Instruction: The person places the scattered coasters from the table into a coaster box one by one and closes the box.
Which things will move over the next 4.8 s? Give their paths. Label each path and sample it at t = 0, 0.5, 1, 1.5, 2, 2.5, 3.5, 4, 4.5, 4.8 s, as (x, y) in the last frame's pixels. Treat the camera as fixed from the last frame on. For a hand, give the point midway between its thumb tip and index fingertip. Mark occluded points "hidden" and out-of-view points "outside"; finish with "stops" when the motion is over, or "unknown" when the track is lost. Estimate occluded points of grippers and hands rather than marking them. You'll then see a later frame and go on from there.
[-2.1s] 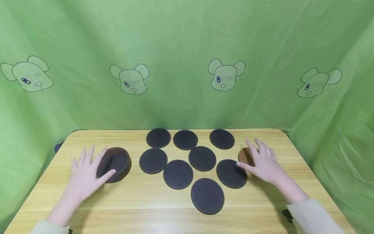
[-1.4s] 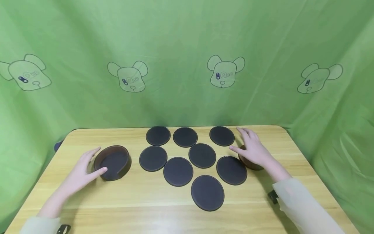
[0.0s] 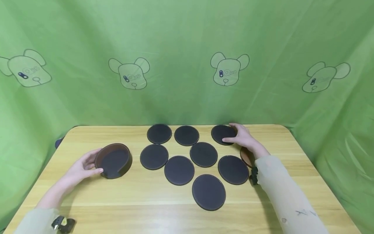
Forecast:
dark round leather coaster: (224, 135) (223, 134) (223, 135) (222, 134) (221, 131) (212, 130) (165, 143) (144, 148) (124, 154) (119, 157)
right hand: (235, 131) (232, 134) (232, 134) (232, 134) (231, 131) (221, 129) (176, 141) (156, 146) (137, 152) (132, 155)

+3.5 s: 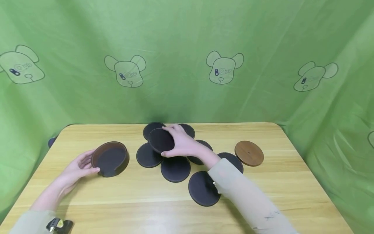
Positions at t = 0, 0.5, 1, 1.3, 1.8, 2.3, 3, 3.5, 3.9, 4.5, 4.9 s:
dark round leather coaster: (162, 140) (140, 146) (120, 152) (115, 155) (111, 158) stops
right hand: (172, 139) (152, 144) (133, 151) (128, 153) (122, 157) (121, 157) (122, 154) (132, 144) (145, 136) (160, 129) (165, 130)

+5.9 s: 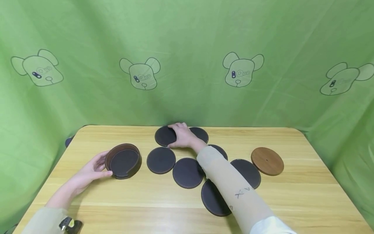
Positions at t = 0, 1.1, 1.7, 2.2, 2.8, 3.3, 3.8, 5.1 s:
dark round leather coaster: (167, 136) (167, 137) (167, 135) (160, 135) (143, 139) (127, 151) (121, 158) (122, 161)
right hand: (177, 135) (176, 136) (178, 134) (171, 134) (156, 137) (141, 148) (135, 156) (133, 158)

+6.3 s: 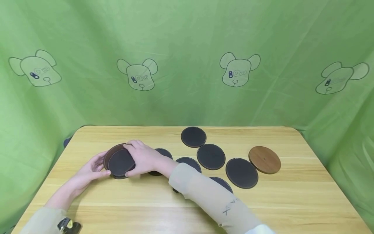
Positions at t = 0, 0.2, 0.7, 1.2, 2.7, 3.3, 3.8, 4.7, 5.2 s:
dark round leather coaster: (158, 161) (158, 161) (158, 161) (158, 161) (156, 163) (156, 163) (155, 162) (147, 152) (135, 155)
right hand: (135, 158) (138, 158) (149, 158) (160, 159) (165, 161) (165, 161) (164, 160) (157, 150) (147, 153)

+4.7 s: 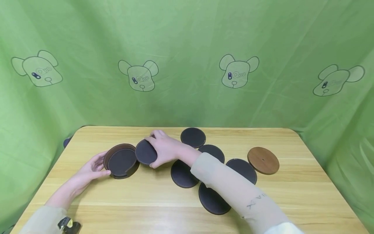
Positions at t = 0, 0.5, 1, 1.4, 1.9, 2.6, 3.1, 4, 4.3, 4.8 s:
dark round leather coaster: (147, 152) (136, 155) (125, 160) stops
right hand: (157, 150) (147, 153) (137, 158) (133, 158) (130, 159) (129, 159) (131, 158) (133, 156) (137, 156) (150, 161)

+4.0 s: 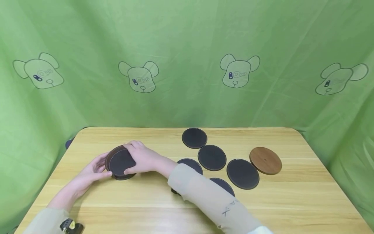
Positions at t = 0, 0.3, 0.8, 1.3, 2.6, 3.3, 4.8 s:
right hand: (134, 157) (139, 157) (152, 162) (164, 164) (189, 168) (191, 169) (191, 173)

